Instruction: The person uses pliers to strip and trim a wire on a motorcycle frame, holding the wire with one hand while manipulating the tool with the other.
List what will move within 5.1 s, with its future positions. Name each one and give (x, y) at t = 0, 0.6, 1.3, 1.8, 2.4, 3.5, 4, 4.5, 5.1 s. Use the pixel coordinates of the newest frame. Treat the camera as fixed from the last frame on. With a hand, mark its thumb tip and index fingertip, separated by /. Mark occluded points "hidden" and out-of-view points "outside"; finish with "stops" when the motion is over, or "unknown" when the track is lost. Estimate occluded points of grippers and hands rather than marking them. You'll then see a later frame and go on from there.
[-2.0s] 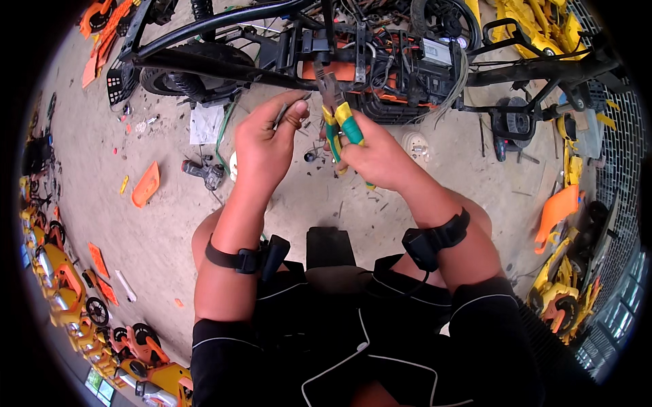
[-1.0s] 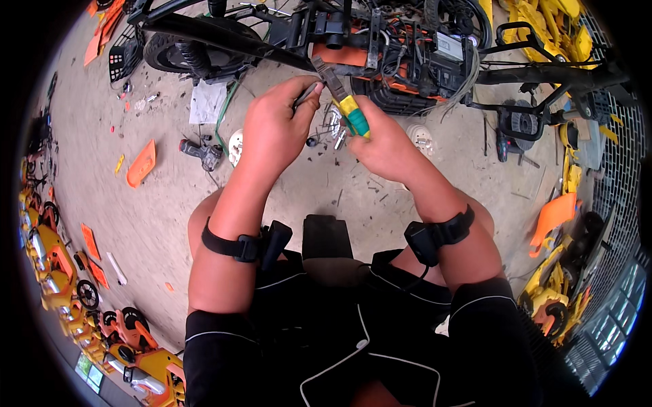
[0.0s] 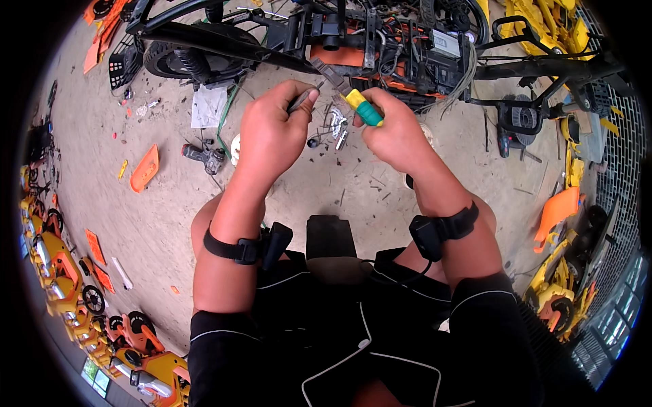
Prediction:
pliers with yellow-green handles: (352, 97) (428, 63) (350, 98) (349, 98) (340, 106) (342, 107) (338, 109) (343, 102) (406, 66)
short dark sheathed wire: (298, 101) (264, 100) (283, 99) (284, 96) (286, 97) (291, 98) (295, 99) (293, 100) (271, 98)
left hand: (316, 94)/(310, 96) (288, 91)/(285, 89) (312, 94)/(306, 87) (314, 92)/(308, 85) (313, 91)/(307, 86) (310, 92)/(303, 84) (307, 96)/(299, 88) (306, 93)/(299, 86) (293, 89)/(288, 82)
right hand: (369, 127)/(358, 103) (423, 97)/(416, 70) (369, 127)/(357, 100) (363, 130)/(352, 98) (353, 144)/(338, 110) (351, 142)/(343, 118) (357, 142)/(348, 114) (363, 129)/(353, 105) (412, 102)/(399, 76)

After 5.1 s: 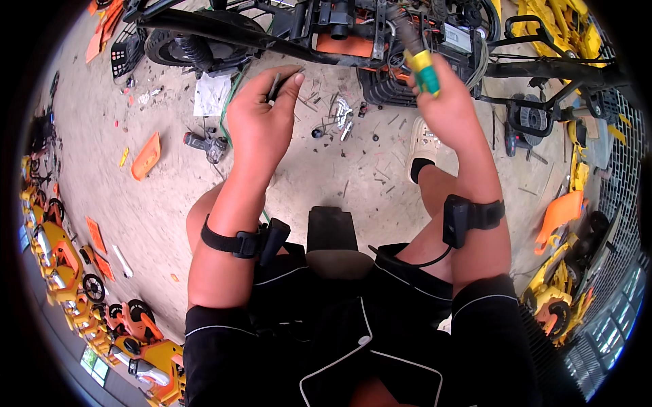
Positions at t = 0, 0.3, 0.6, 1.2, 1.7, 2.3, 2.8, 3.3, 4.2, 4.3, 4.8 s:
pliers with yellow-green handles: (419, 59) (369, 88) (358, 90) (354, 92) (346, 99) (346, 96) (390, 65) (380, 89) (352, 95) (351, 96) (346, 101)
short dark sheathed wire: (275, 86) (279, 83) (290, 84) (298, 83) (299, 88) (291, 89) (284, 93) (266, 85) (296, 86) (297, 86) (301, 89)
left hand: (299, 78)/(294, 71) (306, 76)/(300, 68) (318, 77)/(311, 70) (321, 78)/(314, 71) (313, 86)/(306, 77) (311, 86)/(304, 82) (306, 85)/(301, 80) (299, 75)/(291, 68) (318, 82)/(311, 75) (318, 82)/(310, 75) (315, 89)/(306, 82)
right hand: (423, 97)/(410, 69) (390, 117)/(373, 79) (378, 124)/(358, 85) (373, 127)/(356, 89) (368, 129)/(354, 93) (365, 126)/(354, 99) (399, 100)/(387, 75) (409, 115)/(386, 76) (371, 131)/(352, 93) (372, 130)/(353, 91) (368, 131)/(356, 98)

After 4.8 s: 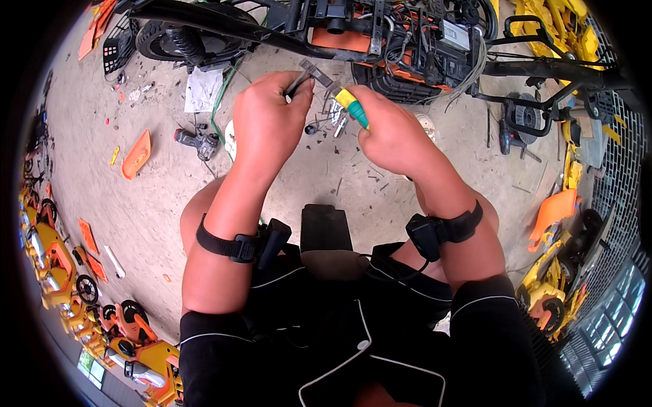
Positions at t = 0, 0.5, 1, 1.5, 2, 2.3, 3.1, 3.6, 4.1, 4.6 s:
pliers with yellow-green handles: (342, 97) (354, 83) (352, 89) (344, 90) (339, 90) (337, 90) (337, 92) (343, 93) (438, 60) (358, 85)
short dark sheathed wire: (295, 83) (289, 83) (291, 80) (295, 79) (298, 78) (306, 81) (303, 83) (297, 84) (216, 87) (254, 80)
left hand: (311, 83)/(302, 76) (309, 80)/(301, 75) (320, 77)/(313, 76) (322, 72)/(316, 77) (319, 74)/(311, 80) (322, 70)/(313, 83) (318, 74)/(311, 78) (315, 77)/(308, 87) (245, 75)/(255, 87) (285, 68)/(300, 75)
right hand: (365, 127)/(353, 93) (380, 116)/(364, 86) (371, 124)/(354, 81) (350, 132)/(335, 93) (342, 131)/(331, 91) (341, 130)/(330, 91) (335, 127)/(327, 98) (351, 122)/(343, 94) (415, 88)/(410, 59) (370, 120)/(356, 78)

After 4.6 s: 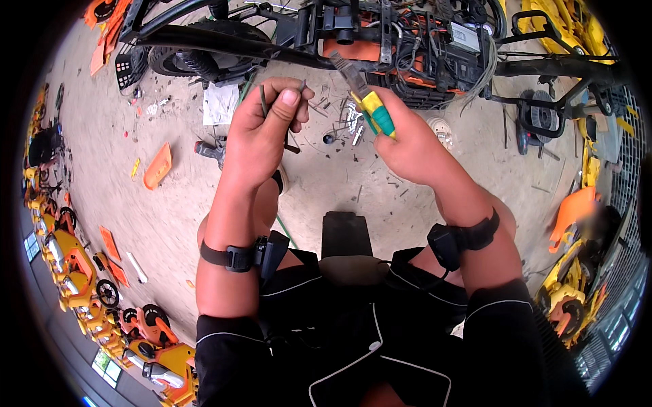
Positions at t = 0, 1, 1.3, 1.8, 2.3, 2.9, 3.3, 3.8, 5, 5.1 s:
pliers with yellow-green handles: (368, 100) (356, 106) (359, 106) (356, 112) (354, 114) (352, 116) (357, 123) (356, 128) (376, 116) (376, 115)
short dark sheathed wire: (265, 104) (301, 105) (302, 106) (317, 117) (320, 118) (312, 115) (316, 117) (318, 117) (314, 123) (314, 124)
left hand: (294, 91)/(309, 96) (324, 93)/(328, 101) (325, 91)/(331, 101) (330, 95)/(328, 101) (332, 95)/(320, 100) (317, 102)/(310, 101) (305, 111)/(306, 105) (307, 115)/(308, 109) (328, 110)/(331, 98) (328, 111)/(332, 98)
right hand: (382, 133)/(366, 92) (368, 145)/(352, 98) (367, 146)/(352, 98) (360, 151)/(347, 105) (360, 153)/(344, 106) (366, 151)/(340, 112) (374, 157)/(344, 118) (379, 166)/(345, 123) (382, 155)/(368, 102) (382, 155)/(366, 101)

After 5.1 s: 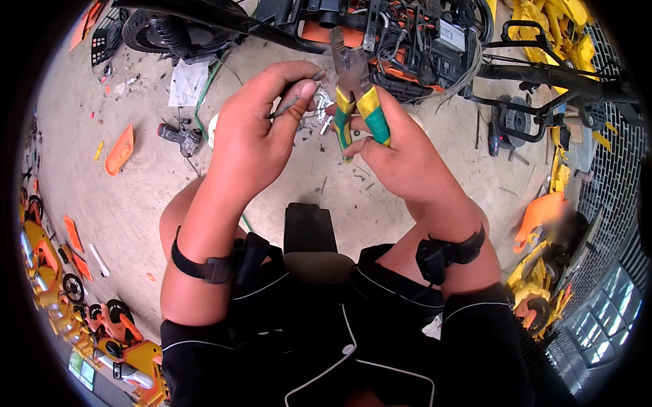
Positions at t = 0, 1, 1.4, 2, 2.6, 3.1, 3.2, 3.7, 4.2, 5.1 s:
pliers with yellow-green handles: (358, 100) (361, 98) (369, 94) (372, 95) (368, 97) (360, 99) (360, 100) (349, 109) (431, 71) (360, 100)
short dark sheathed wire: (289, 103) (292, 110) (290, 115) (284, 112) (271, 114) (257, 120) (259, 121) (270, 106) (253, 118) (258, 113)
left hand: (307, 89)/(313, 76) (322, 97)/(319, 80) (325, 101)/(327, 81) (322, 97)/(325, 82) (319, 97)/(322, 81) (307, 98)/(311, 86) (308, 97)/(311, 86) (313, 93)/(315, 84) (301, 104)/(305, 96) (307, 99)/(309, 78)
right hand: (360, 144)/(349, 84) (377, 129)/(361, 63) (394, 118)/(384, 56) (403, 119)/(383, 61) (400, 116)/(380, 64) (381, 115)/(371, 70) (383, 115)/(371, 70) (363, 146)/(348, 94) (408, 111)/(408, 68) (397, 129)/(377, 65)

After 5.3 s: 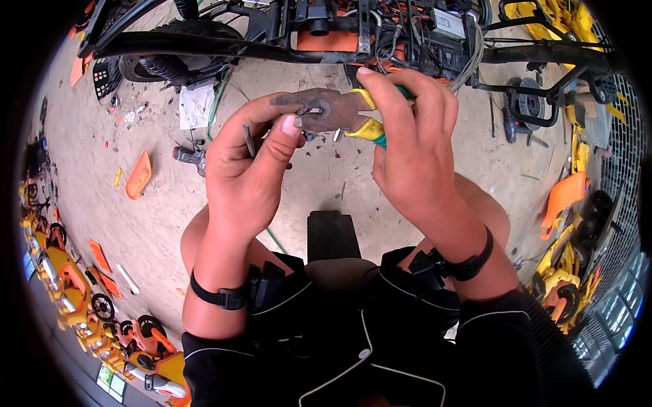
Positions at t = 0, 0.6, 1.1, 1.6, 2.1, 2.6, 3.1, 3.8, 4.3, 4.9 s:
pliers with yellow-green handles: (354, 111) (354, 114) (350, 114) (344, 121) (343, 121) (351, 110) (345, 112) (355, 103) (412, 52) (371, 92)
short dark sheathed wire: (250, 141) (244, 142) (242, 147) (248, 142) (247, 135) (247, 141) (250, 138) (258, 135) (253, 126) (269, 101)
left hand: (295, 120)/(295, 96) (296, 121)/(300, 105) (295, 122)/(300, 110) (299, 121)/(300, 114) (296, 120)/(298, 116) (294, 118)/(299, 106) (293, 119)/(299, 108) (298, 117)/(307, 112) (286, 113)/(293, 110) (303, 96)/(302, 93)
right hand: (399, 135)/(361, 74) (404, 130)/(362, 76) (383, 122)/(364, 87) (365, 153)/(347, 107) (368, 150)/(353, 108) (375, 141)/(351, 84) (375, 130)/(349, 80) (378, 129)/(363, 82) (415, 94)/(415, 52) (388, 123)/(382, 96)

